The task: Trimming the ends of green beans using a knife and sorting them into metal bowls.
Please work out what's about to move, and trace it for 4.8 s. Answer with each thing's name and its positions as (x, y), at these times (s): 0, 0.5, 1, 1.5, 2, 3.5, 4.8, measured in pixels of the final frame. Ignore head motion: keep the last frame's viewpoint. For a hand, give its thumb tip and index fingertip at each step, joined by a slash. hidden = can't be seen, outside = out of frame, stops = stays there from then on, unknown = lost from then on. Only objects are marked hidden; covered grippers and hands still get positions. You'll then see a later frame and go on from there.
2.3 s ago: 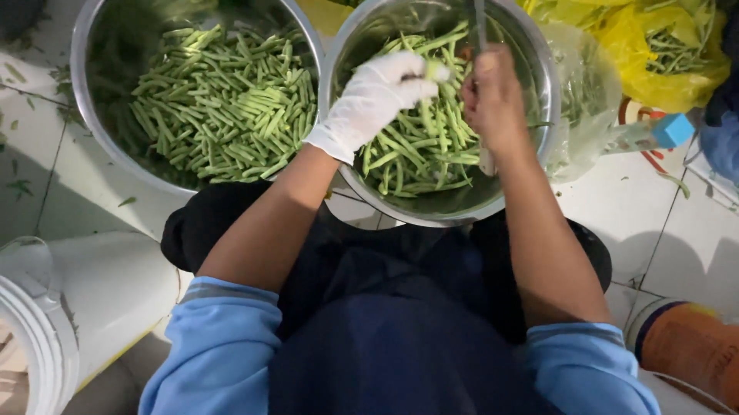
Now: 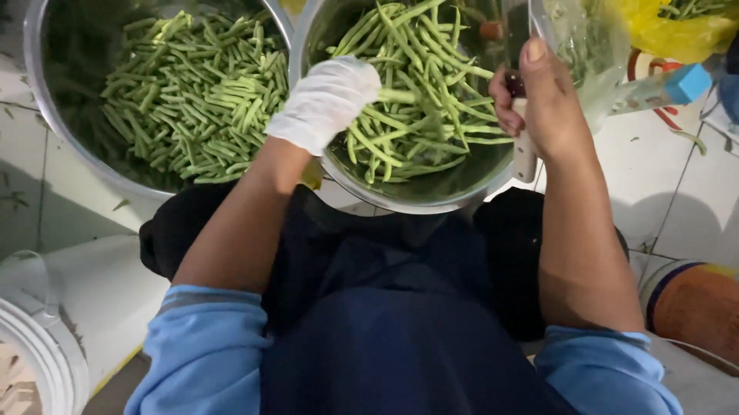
kitchen knife with pale handle: (531, 52) (503, 38) (448, 45) (383, 81) (419, 55) outside (439, 18)
green bean: (393, 96) (377, 66) (370, 73) (375, 105) (343, 68) hidden hidden
left hand: (357, 75)/(334, 84) (355, 94)/(373, 87) (351, 102)/(374, 102) (370, 113)/(386, 101) (366, 81)/(348, 63) (387, 100)/(391, 99) (398, 116)/(404, 107)
right hand: (527, 43)/(486, 64) (521, 43)/(470, 60) (464, 83)/outside (398, 107)/(400, 84) (430, 94)/(421, 33) (601, 135)/(597, 70) (445, 40)/(428, 41)

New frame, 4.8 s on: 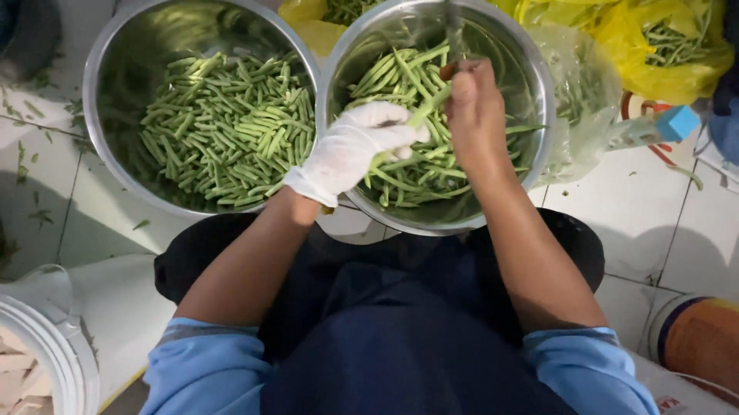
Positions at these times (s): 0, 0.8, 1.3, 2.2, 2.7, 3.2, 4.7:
kitchen knife with pale handle: (456, 60) (446, 83) (473, 77) (254, 54) (186, 122) (409, 81) (422, 113)
green bean: (423, 112) (378, 89) (385, 102) (249, 121) (219, 122) hidden hidden
left hand: (419, 141)/(423, 134) (376, 85)/(364, 84) (389, 116)/(364, 43) (252, 144)/(260, 147) (234, 129)/(230, 122) (307, 76)/(309, 84) (401, 141)/(402, 125)
right hand: (463, 77)/(445, 79) (458, 107)/(443, 83) (477, 76)/(498, 32) (255, 79)/(262, 74) (203, 135)/(214, 114) (404, 48)/(369, 45) (428, 129)/(432, 99)

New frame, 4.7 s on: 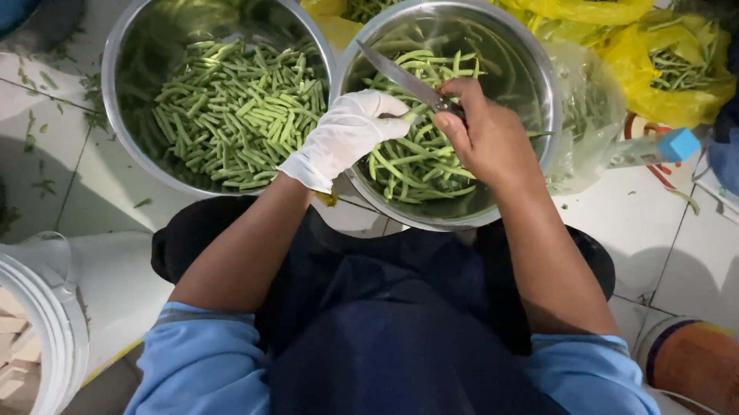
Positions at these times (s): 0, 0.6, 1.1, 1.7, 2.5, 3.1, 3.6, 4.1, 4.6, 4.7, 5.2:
kitchen knife with pale handle: (434, 100) (461, 76) (446, 90) (466, 74) (283, 65) (494, 77) (469, 98) (485, 76) (434, 104) (493, 84) (440, 81)
green bean: (413, 115) (380, 76) (399, 95) (375, 64) (275, 91) hidden hidden hidden hidden hidden hidden
green bean: hidden hidden hidden hidden hidden hidden (417, 110) (428, 117) (415, 92) (415, 93) (382, 69)
left hand: (411, 128)/(413, 113) (403, 88)/(405, 63) (416, 96)/(414, 82) (378, 85)/(384, 53) (290, 110)/(272, 109) (400, 105)/(415, 81) (412, 125)/(422, 100) (421, 141)/(438, 123) (413, 122)/(421, 102) (412, 121)/(427, 98) (410, 78)/(398, 44)
right hand: (440, 114)/(445, 89) (476, 97)/(467, 52) (465, 78)/(427, 101) (464, 68)/(486, 31) (274, 88)/(290, 87) (506, 59)/(468, 57) (477, 111)/(476, 69) (494, 68)/(476, 77) (457, 115)/(454, 99) (487, 84)/(482, 77) (450, 106)/(435, 69)

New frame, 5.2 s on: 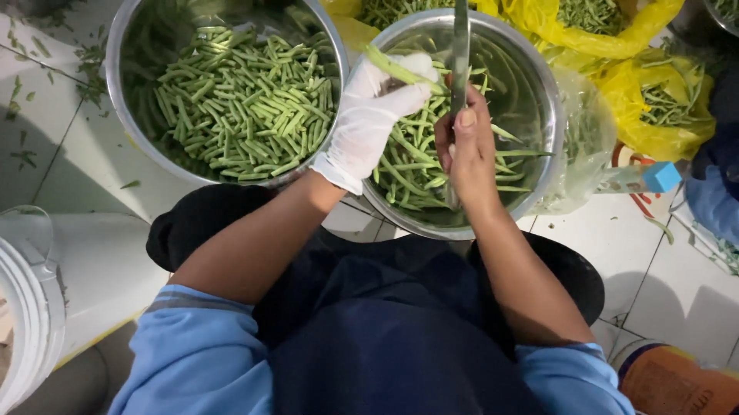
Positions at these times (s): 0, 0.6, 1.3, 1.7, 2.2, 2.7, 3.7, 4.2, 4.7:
kitchen knife with pale handle: (460, 90) (490, 95) (388, 96) (251, 48) (563, 94) (469, 100) (510, 103) (515, 109) (603, 114)
green bean: (404, 73) (412, 57) (387, 115) hidden hidden hidden hidden hidden hidden
green bean: hidden hidden hidden hidden hidden (462, 115) (465, 100) (470, 107) (449, 128)
left hand: (431, 84)/(423, 51) (423, 86)/(438, 62) (385, 132)/(395, 120) (258, 115)/(254, 83) (444, 78)/(445, 69) (468, 121)/(471, 108) (475, 110)/(478, 94) (470, 109)/(489, 83) (454, 143)/(485, 111)
right hand: (468, 115)/(454, 79) (477, 96)/(520, 51) (402, 108)/(397, 101) (266, 56)/(281, 28) (579, 79)/(532, 73) (485, 112)/(484, 95) (524, 125)/(500, 97) (535, 114)/(488, 123) (632, 109)/(572, 100)

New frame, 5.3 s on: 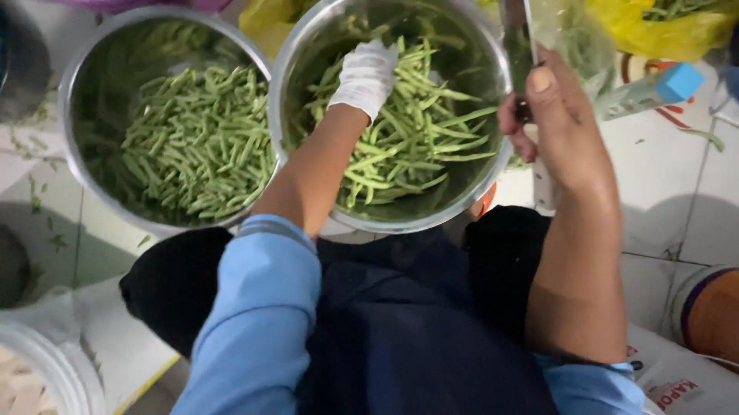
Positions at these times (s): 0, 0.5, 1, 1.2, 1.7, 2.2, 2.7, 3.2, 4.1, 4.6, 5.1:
kitchen knife with pale handle: (527, 63) (425, 83) (416, 80) (387, 102) (416, 75) (386, 97) (397, 71) (379, 78) (162, 129) (368, 51) (423, 73)
green bean: hidden (408, 94) (375, 132) (374, 132) (339, 113) (323, 83) (334, 98) (318, 93) (138, 159) hidden hidden
left hand: (386, 68)/(392, 36) (399, 106)/(411, 91) (369, 149)/(392, 139) (370, 149)/(384, 129) (351, 122)/(376, 101) (309, 76)/(306, 52) (325, 101)/(327, 74) (307, 94)/(301, 72) (166, 137)/(136, 125) (252, 70)/(250, 68) (367, 118)/(379, 94)
right hand: (537, 75)/(514, 44) (442, 98)/(450, 41) (421, 101)/(402, 79) (408, 128)/(399, 81) (421, 93)/(414, 46) (392, 131)/(383, 80) (405, 97)/(404, 84) (389, 106)/(379, 47) (145, 100)/(169, 155) (359, 5)/(340, 39) (422, 82)/(428, 31)

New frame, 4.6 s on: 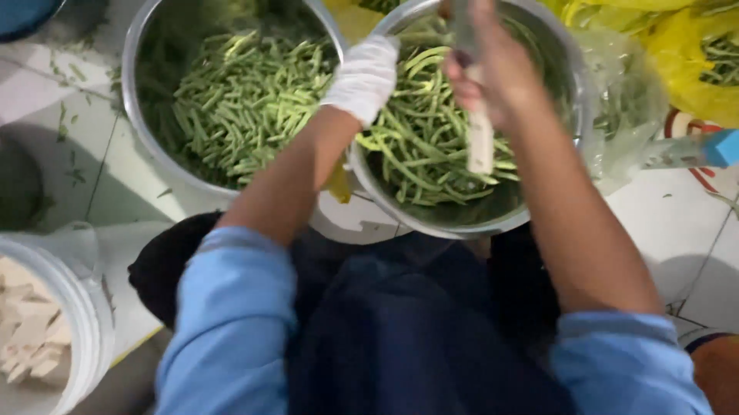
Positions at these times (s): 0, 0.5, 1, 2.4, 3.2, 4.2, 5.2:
kitchen knife with pale handle: (468, 52) (524, 85) (549, 71) (335, 87) (583, 77) (489, 65) (503, 64)
green bean: hidden hidden (457, 156) (287, 99) hidden hidden hidden
left hand: (360, 46)/(349, 44) (447, 116)/(460, 96) (427, 189)/(459, 168) (318, 102)/(304, 86) (429, 60)/(432, 62) (444, 114)/(447, 91) (423, 96)/(431, 82)
right hand: (479, 5)/(439, 35) (530, 93)/(534, 45) (556, 94)/(542, 86) (347, 63)/(330, 114) (603, 86)/(562, 67) (504, 87)/(467, 94) (514, 73)/(490, 88)

